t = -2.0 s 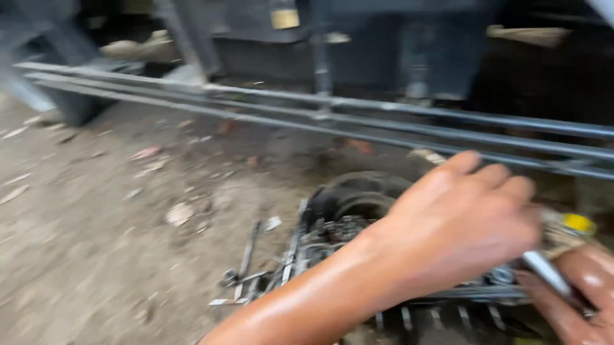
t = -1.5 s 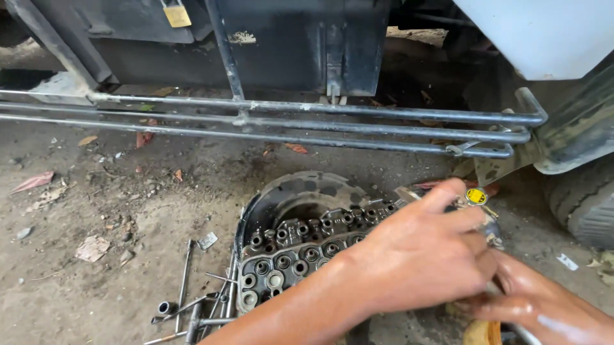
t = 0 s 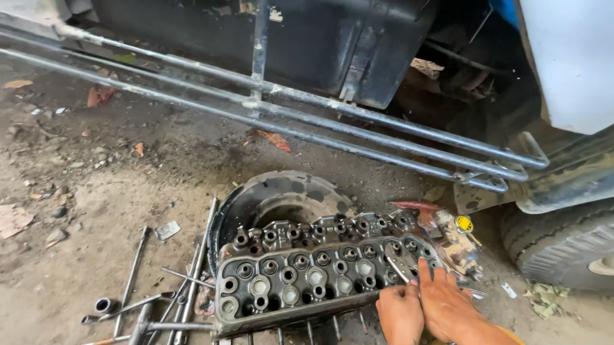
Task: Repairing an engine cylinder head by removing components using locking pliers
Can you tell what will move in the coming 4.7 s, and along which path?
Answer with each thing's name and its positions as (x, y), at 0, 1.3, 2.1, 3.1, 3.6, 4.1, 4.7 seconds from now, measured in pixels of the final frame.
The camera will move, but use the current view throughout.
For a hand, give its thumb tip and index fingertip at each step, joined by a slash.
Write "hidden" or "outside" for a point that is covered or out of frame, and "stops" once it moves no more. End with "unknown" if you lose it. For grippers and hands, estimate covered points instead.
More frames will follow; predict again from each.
left hand: (412, 280)/(417, 302) (406, 289)/(407, 311) (440, 298)/(441, 300) (430, 281)/(448, 294) (427, 276)/(446, 307) (433, 290)/(444, 294) (429, 280)/(447, 302)
right hand: (414, 290)/(423, 260) (414, 304)/(418, 267) (432, 301)/(431, 266) (434, 322)/(426, 269) (430, 328)/(429, 282) (434, 338)/(438, 283) (439, 331)/(446, 283)

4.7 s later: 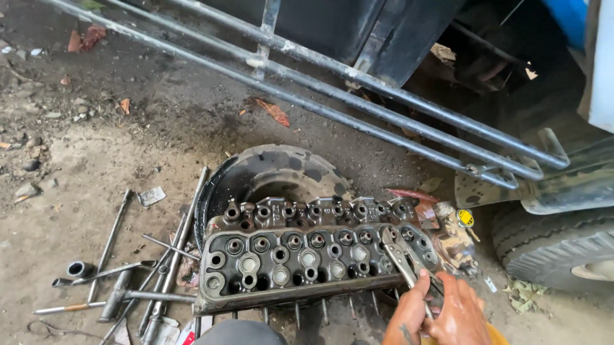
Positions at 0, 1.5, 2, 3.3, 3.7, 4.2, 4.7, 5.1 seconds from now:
silver locking pliers: (405, 261) (402, 254) (402, 255) (432, 301) (389, 273) (382, 266) (379, 260) (378, 255)
left hand: (424, 269)/(440, 292) (417, 285)/(414, 296) (422, 286)/(421, 296) (400, 262)/(400, 256) (360, 284)/(362, 274) (387, 288)/(387, 297) (385, 279)/(386, 294) (386, 277)/(387, 291)
right hand: (428, 319)/(440, 273) (411, 294)/(430, 285) (416, 296)/(435, 289) (483, 342)/(481, 295) (411, 339)/(424, 280) (405, 339)/(413, 274) (402, 318)/(404, 265) (397, 317)/(404, 262)

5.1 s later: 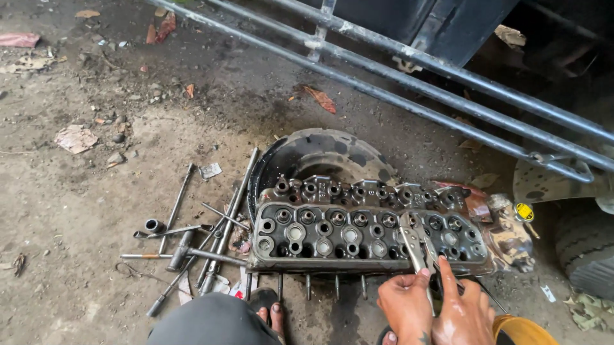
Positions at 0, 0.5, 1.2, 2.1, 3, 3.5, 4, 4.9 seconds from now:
left hand: (424, 269)/(424, 283) (432, 274)/(433, 293) (452, 283)/(454, 295) (448, 275)/(455, 291) (443, 265)/(463, 277) (443, 267)/(467, 276) (444, 266)/(458, 275) (447, 267)/(453, 285)
right hand: (433, 311)/(445, 258) (445, 297)/(443, 252) (465, 304)/(445, 246) (441, 312)/(470, 276) unknown

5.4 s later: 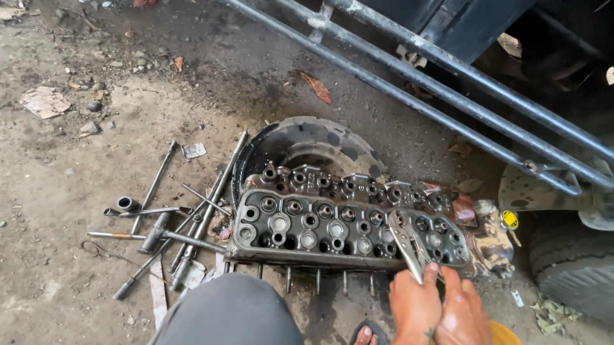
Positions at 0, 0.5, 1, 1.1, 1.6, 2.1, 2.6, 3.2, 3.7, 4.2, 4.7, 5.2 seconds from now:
silver locking pliers: (408, 244) (416, 245) (419, 246) (414, 245) (424, 241) (439, 285) (427, 266) (394, 244) stops
left hand: (434, 265)/(433, 286) (443, 270)/(446, 285) (456, 282)/(451, 284) (443, 275)/(440, 283) (453, 262)/(453, 280) (410, 232)/(426, 243) (398, 248)/(414, 258) (391, 250)/(393, 281) (391, 252)/(400, 280) (392, 253)/(389, 287) (399, 254)/(404, 287) (408, 268)/(405, 294)
right hand: (429, 286)/(441, 269) (448, 298)/(445, 263) (460, 299)/(452, 259) (440, 292)/(449, 268) (466, 295)/(463, 266) (494, 339)/(484, 293) (454, 326)/(463, 286) (418, 316)/(423, 253) (404, 297)/(426, 264) (402, 311)/(423, 264) (420, 299)/(427, 265) (414, 287)/(428, 266)

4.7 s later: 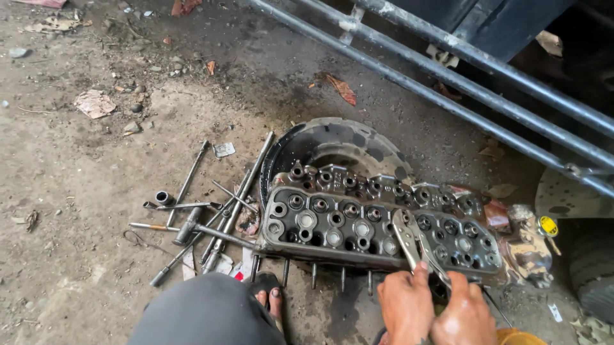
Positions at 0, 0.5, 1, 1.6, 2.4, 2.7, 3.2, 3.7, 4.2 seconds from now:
silver locking pliers: (413, 244) (414, 248) (418, 241) (412, 247) (431, 247) (436, 265) (452, 272) (435, 268) (378, 249)
left hand: (421, 260)/(425, 294) (429, 275)/(425, 301) (434, 270)/(434, 297) (427, 271)/(434, 292) (409, 248)/(412, 263) (418, 234)/(405, 218) (425, 218)/(423, 224) (388, 215)/(400, 214) (370, 253)/(377, 263)
right hand: (441, 307)/(450, 272) (436, 294)/(451, 274) (443, 297)/(457, 267) (432, 289)/(447, 268) (475, 319)/(473, 254) outside/(480, 272) (507, 281)/(507, 270) (461, 344)/(503, 271) (409, 319)/(425, 261)

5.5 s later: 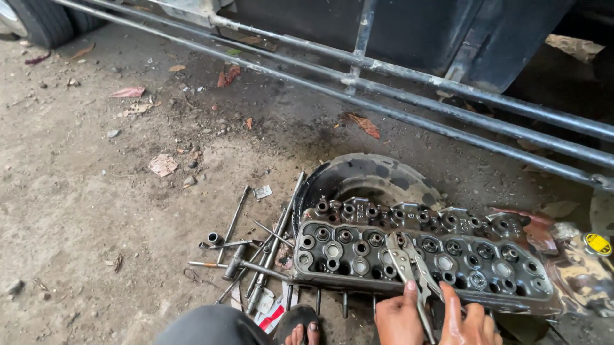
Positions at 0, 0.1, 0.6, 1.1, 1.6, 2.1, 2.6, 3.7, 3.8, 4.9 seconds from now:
silver locking pliers: (411, 267) (409, 264) (416, 265) (414, 264) (418, 266) (427, 262) (427, 266) (506, 313) (514, 312) (387, 273)
left hand: (411, 282)/(419, 315) (410, 280)/(417, 312) (428, 286)/(434, 317) (428, 289)/(434, 314) (444, 296)/(447, 313) (472, 305)/(467, 306) (473, 304)/(465, 294) (452, 263)/(462, 289) (466, 262)/(466, 286) (265, 172)/(278, 175)
right hand: (451, 302)/(445, 286) (442, 313)/(442, 278) (451, 333)/(443, 266) (449, 331)/(442, 270) (464, 329)/(448, 263) (471, 307)/(454, 256) (501, 320)/(453, 259) unknown

